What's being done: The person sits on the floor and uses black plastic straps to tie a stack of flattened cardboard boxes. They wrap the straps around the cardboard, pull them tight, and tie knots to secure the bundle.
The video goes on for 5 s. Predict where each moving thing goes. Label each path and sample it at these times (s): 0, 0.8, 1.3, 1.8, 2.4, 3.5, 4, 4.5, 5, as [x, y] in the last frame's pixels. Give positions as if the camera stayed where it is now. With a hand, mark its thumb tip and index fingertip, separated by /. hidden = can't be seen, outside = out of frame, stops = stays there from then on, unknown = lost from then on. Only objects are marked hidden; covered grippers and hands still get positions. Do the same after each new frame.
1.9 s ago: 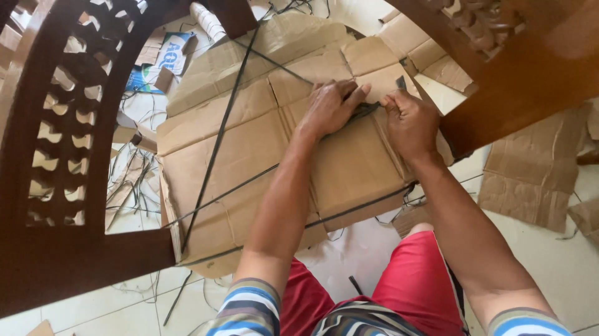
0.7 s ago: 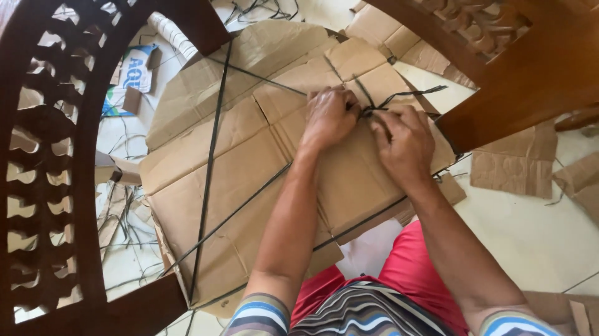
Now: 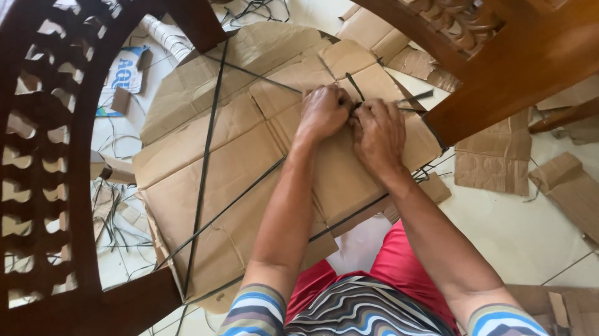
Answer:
black plastic strap: [356, 110] [328, 124] [316, 128] [314, 124] [312, 114] [309, 124] [311, 115] [310, 117] [310, 120]
left hand: [350, 104]/[348, 109] [316, 133]/[308, 128] [311, 130]/[310, 142] [304, 137]/[316, 132] [309, 121]/[312, 132] [309, 127]/[310, 126] [308, 122]/[311, 133] stops
right hand: [353, 122]/[356, 120] [333, 156]/[328, 151] [315, 175]/[313, 171] [302, 146]/[299, 146] [320, 100]/[318, 96] [305, 172]/[300, 172] [319, 96]/[318, 99] [313, 110]/[307, 105] [314, 121]/[312, 118]

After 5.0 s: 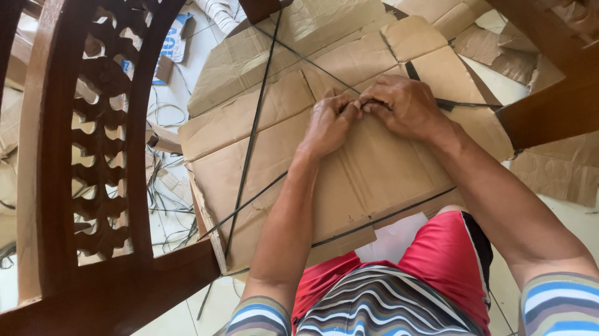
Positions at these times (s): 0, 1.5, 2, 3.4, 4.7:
left hand: [359, 104]/[361, 114] [357, 103]/[358, 115] [355, 102]/[356, 116] [362, 100]/[359, 106] [363, 121]/[372, 95]
right hand: [365, 107]/[363, 103] [369, 106]/[366, 96] [360, 95]/[362, 95] [377, 128]/[369, 130] [417, 115]/[409, 115]

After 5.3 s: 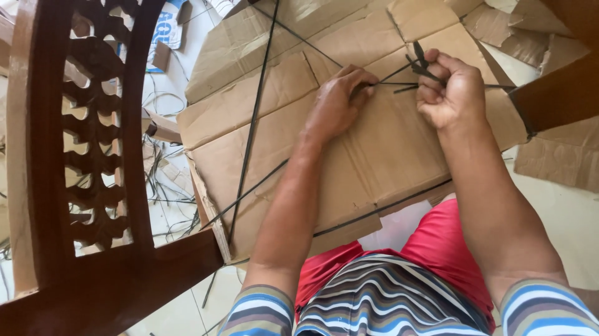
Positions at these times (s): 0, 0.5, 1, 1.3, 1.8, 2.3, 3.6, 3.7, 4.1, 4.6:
left hand: [368, 89]/[377, 82] [371, 82]/[373, 79] [371, 78]/[372, 79] [369, 81]/[365, 81] [363, 80]/[368, 75] [372, 65]/[382, 61] [360, 156]/[326, 116] [348, 180]/[315, 145] [337, 194]/[313, 172] [335, 194]/[311, 171]
right hand: [435, 58]/[433, 56] [444, 65]/[432, 59] [447, 66]/[434, 59] [447, 68]/[435, 55] [429, 74]/[419, 49] [388, 90]/[385, 60] [402, 125]/[412, 83] [417, 134]/[417, 92] [432, 140]/[428, 106] [436, 139]/[431, 107]

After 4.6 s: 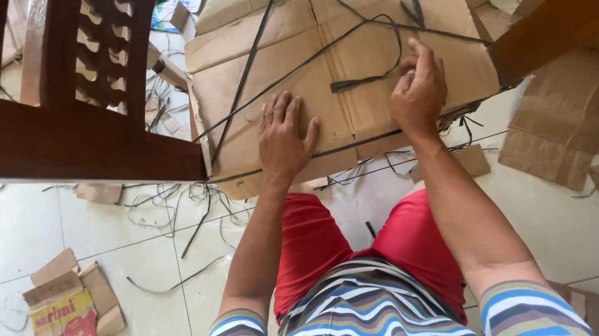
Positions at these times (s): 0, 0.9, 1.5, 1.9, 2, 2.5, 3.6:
left hand: [317, 119]/[298, 98] [291, 82]/[282, 94] [287, 83]/[279, 85] [307, 90]/[300, 88] [314, 98]/[308, 96] [338, 154]/[335, 105] [343, 151]/[337, 104]
right hand: [414, 76]/[411, 41] [407, 78]/[394, 55] [405, 79]/[394, 54] [401, 78]/[386, 60] [405, 79]/[387, 61] [405, 76]/[416, 48] [414, 221]/[409, 211]

